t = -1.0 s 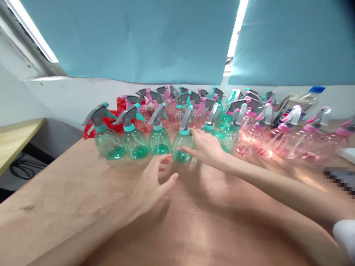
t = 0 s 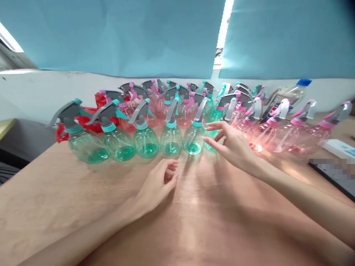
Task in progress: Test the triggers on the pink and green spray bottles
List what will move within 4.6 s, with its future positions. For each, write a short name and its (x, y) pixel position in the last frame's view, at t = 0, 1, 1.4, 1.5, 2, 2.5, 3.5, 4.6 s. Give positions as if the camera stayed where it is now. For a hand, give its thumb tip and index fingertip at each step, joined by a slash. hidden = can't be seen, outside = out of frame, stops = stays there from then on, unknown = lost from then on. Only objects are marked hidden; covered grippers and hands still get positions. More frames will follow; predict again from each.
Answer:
green spray bottle: (196, 131) (216, 157) (259, 176) (266, 177) (256, 170) (249, 165) (249, 163) (251, 162)
left hand: (176, 174)/(180, 167) (214, 162)/(196, 137) (270, 164)/(258, 144) (277, 163)/(269, 144) (252, 156)/(255, 150) (244, 153)/(249, 152) (248, 154)/(252, 148) (250, 152)/(256, 142)
right hand: (204, 139)/(206, 128) (210, 169)/(215, 149) (241, 194)/(241, 170) (248, 201)/(244, 164) (250, 203)/(235, 171) (250, 200)/(234, 170) (249, 196)/(234, 170) (250, 194)/(235, 170)

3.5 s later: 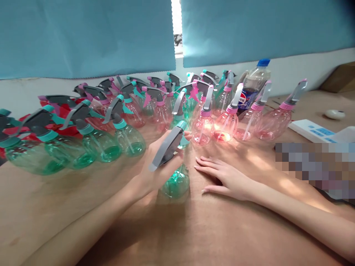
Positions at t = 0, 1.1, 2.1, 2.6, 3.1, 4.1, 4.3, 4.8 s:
left hand: (183, 154)/(185, 148) (183, 153)/(189, 142) (180, 154)/(183, 151) (183, 153)/(182, 150) (183, 153)/(189, 142) (181, 154)/(183, 149) stops

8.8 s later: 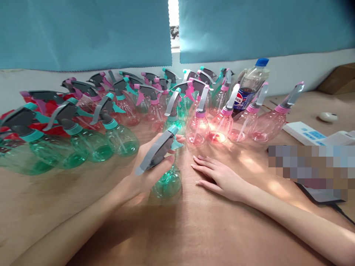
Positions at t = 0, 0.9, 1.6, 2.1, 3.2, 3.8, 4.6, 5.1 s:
green spray bottle: (164, 168) (164, 168) (165, 168) (165, 168) (162, 166) (144, 155) (143, 132) (143, 129)
green spray bottle: (172, 120) (172, 120) (172, 120) (172, 120) (172, 120) (172, 120) (172, 120) (169, 129)
left hand: (174, 158)/(183, 139) (175, 157)/(183, 141) (173, 155)/(173, 155) (174, 156)/(183, 142) (172, 151)/(170, 132) (139, 163)/(124, 129) (124, 181)/(128, 166) (134, 178)/(137, 165)
right hand: (198, 184)/(192, 167) (198, 184)/(190, 167) (199, 184)/(191, 167) (198, 184)/(191, 167) (178, 198)/(177, 161) (141, 169)/(147, 145) (137, 142)/(150, 124) (151, 146)/(159, 130)

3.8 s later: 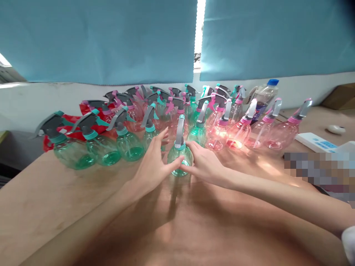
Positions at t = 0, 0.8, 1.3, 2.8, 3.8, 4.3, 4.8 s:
green spray bottle: (180, 152) (175, 134) (175, 131) stops
green spray bottle: (198, 130) (198, 130) (197, 132) (212, 168) (209, 167) (209, 166) (211, 164)
left hand: (182, 157)/(170, 128) (162, 174)/(164, 162) (171, 171)/(172, 161) (236, 163)/(225, 140) (220, 153)/(223, 151) (221, 153)/(226, 150) (226, 154)/(231, 145)
right hand: (178, 164)/(181, 145) (170, 142)/(178, 128) (186, 144)/(190, 132) (206, 184)/(210, 161) (233, 194)/(218, 168) (232, 190)/(219, 167) (233, 184)/(221, 166)

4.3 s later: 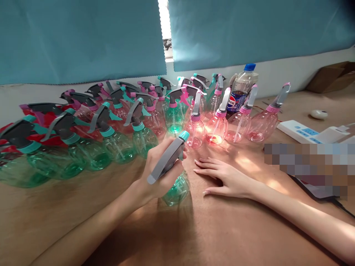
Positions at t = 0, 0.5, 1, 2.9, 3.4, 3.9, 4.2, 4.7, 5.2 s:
left hand: (180, 162)/(185, 158) (185, 162)/(189, 151) (186, 164)/(192, 148) (177, 164)/(181, 161) (184, 162)/(188, 151) (183, 161)/(191, 148) (183, 161)/(192, 148) (184, 161)/(192, 151) (184, 161)/(188, 152)
right hand: (206, 196)/(193, 171) (207, 190)/(196, 169) (209, 184)/(199, 166) stops

